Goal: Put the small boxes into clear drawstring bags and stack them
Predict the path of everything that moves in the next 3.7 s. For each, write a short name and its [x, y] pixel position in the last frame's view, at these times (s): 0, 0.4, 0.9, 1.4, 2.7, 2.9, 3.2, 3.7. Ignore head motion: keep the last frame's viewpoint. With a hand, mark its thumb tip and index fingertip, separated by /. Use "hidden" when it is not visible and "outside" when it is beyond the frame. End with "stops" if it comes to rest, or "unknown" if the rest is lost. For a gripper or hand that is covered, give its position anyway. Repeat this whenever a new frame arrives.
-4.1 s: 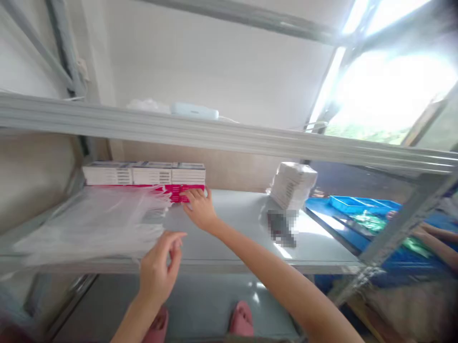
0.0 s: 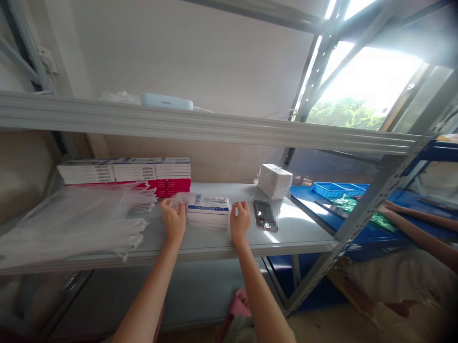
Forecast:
stack of white and blue boxes: [208, 211] [210, 211] [208, 216] [207, 218] [207, 223] stops
clear drawstring bag: [204, 211] [209, 216] [209, 224] [207, 228] [214, 243] stops
left hand: [181, 202]/[173, 197] [188, 201]/[192, 199] [186, 200]/[189, 201] [185, 211]/[190, 210] [196, 235]/[190, 206] [195, 236]/[189, 205] [195, 235]/[189, 205] [201, 243]/[185, 204]
right hand: [236, 209]/[232, 211] [236, 212]/[228, 208] [229, 205]/[224, 203] [231, 214]/[225, 211] [230, 235]/[232, 205] [223, 235]/[218, 203] [225, 233]/[222, 205] [222, 238]/[210, 200]

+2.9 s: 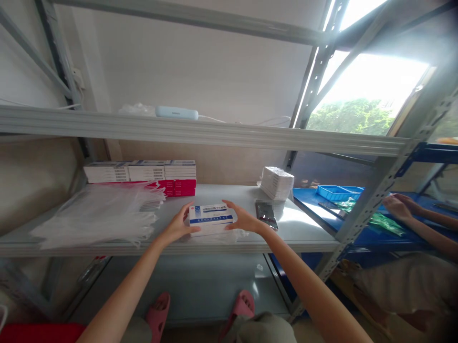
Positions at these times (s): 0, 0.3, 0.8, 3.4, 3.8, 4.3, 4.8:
stack of white and blue boxes: [210, 218] [210, 218] [209, 219] hidden [178, 157] stops
clear drawstring bag: [216, 235] [216, 235] [216, 235] [216, 235] [205, 231] [217, 269] [201, 255]
left hand: [199, 228]/[194, 202] [199, 228]/[194, 202] [204, 235]/[191, 201] [181, 227]/[189, 229] [195, 245]/[197, 231] [190, 241]/[187, 238] [157, 223]/[153, 229]

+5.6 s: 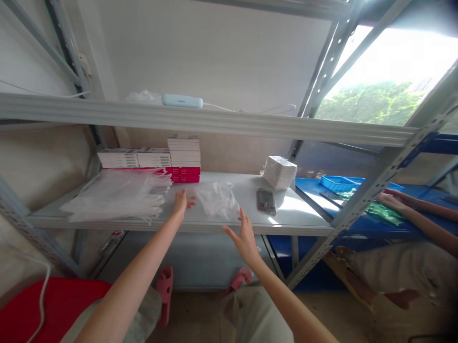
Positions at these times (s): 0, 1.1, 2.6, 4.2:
clear drawstring bag: [215, 201] [213, 201] [214, 235] [116, 187]
left hand: [186, 190]/[187, 191] [207, 205]/[202, 213] [191, 253]/[191, 255] [60, 200]/[69, 209]
right hand: [226, 225]/[239, 208] [224, 212]/[220, 211] [192, 207]/[192, 204] [128, 163]/[132, 163]

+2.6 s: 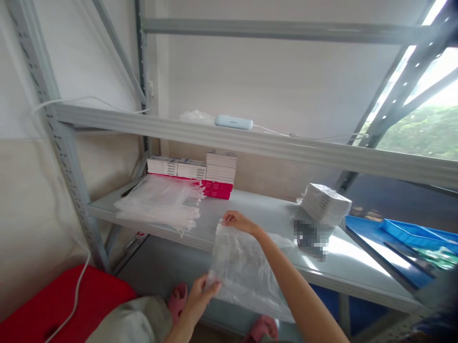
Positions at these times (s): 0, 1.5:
clear drawstring bag: [247, 269] [156, 193]
left hand: [223, 286]/[220, 286] [117, 198]/[121, 207]
right hand: [225, 228]/[225, 225] [170, 172]/[173, 172]

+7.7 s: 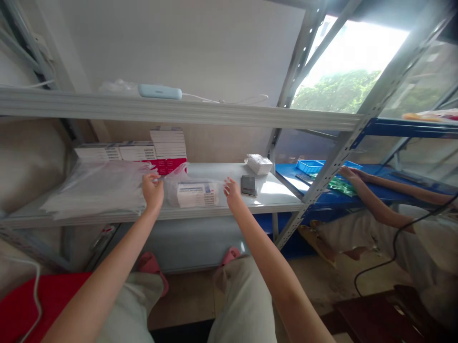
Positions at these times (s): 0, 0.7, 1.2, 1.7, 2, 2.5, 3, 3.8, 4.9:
clear drawstring bag: [190, 191] [188, 198] [194, 198] [196, 197] [195, 197] [193, 197] [189, 194] [196, 200] [187, 207]
left hand: [161, 178]/[159, 174] [179, 210]/[179, 212] [123, 223]/[145, 225] [106, 197]/[112, 210] [97, 212]/[118, 229] [118, 187]/[121, 200] [185, 210]/[189, 210] [175, 179]/[182, 182] [184, 221]/[187, 217]
right hand: [227, 180]/[225, 176] [206, 193]/[212, 191] [218, 195]/[218, 199] [218, 199]/[218, 201] [219, 200]/[218, 202] [218, 200]/[219, 194] [203, 199]/[201, 193] [213, 180]/[210, 177] [210, 194]/[211, 182]

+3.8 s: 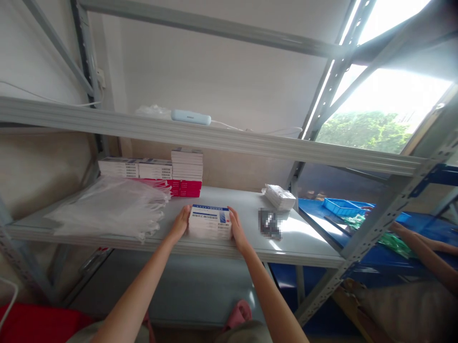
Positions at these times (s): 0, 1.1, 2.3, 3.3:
stack of white and blue boxes: [210, 222] [209, 227] [168, 207] [214, 209]
clear drawstring bag: [210, 232] [201, 240] [217, 232] [217, 232]
left hand: [190, 204]/[196, 206] [194, 260]/[197, 254] [180, 233]/[161, 197] [212, 231]/[205, 209]
right hand: [232, 211]/[227, 206] [230, 229]/[231, 213] [169, 234]/[178, 178] [218, 227]/[212, 208]

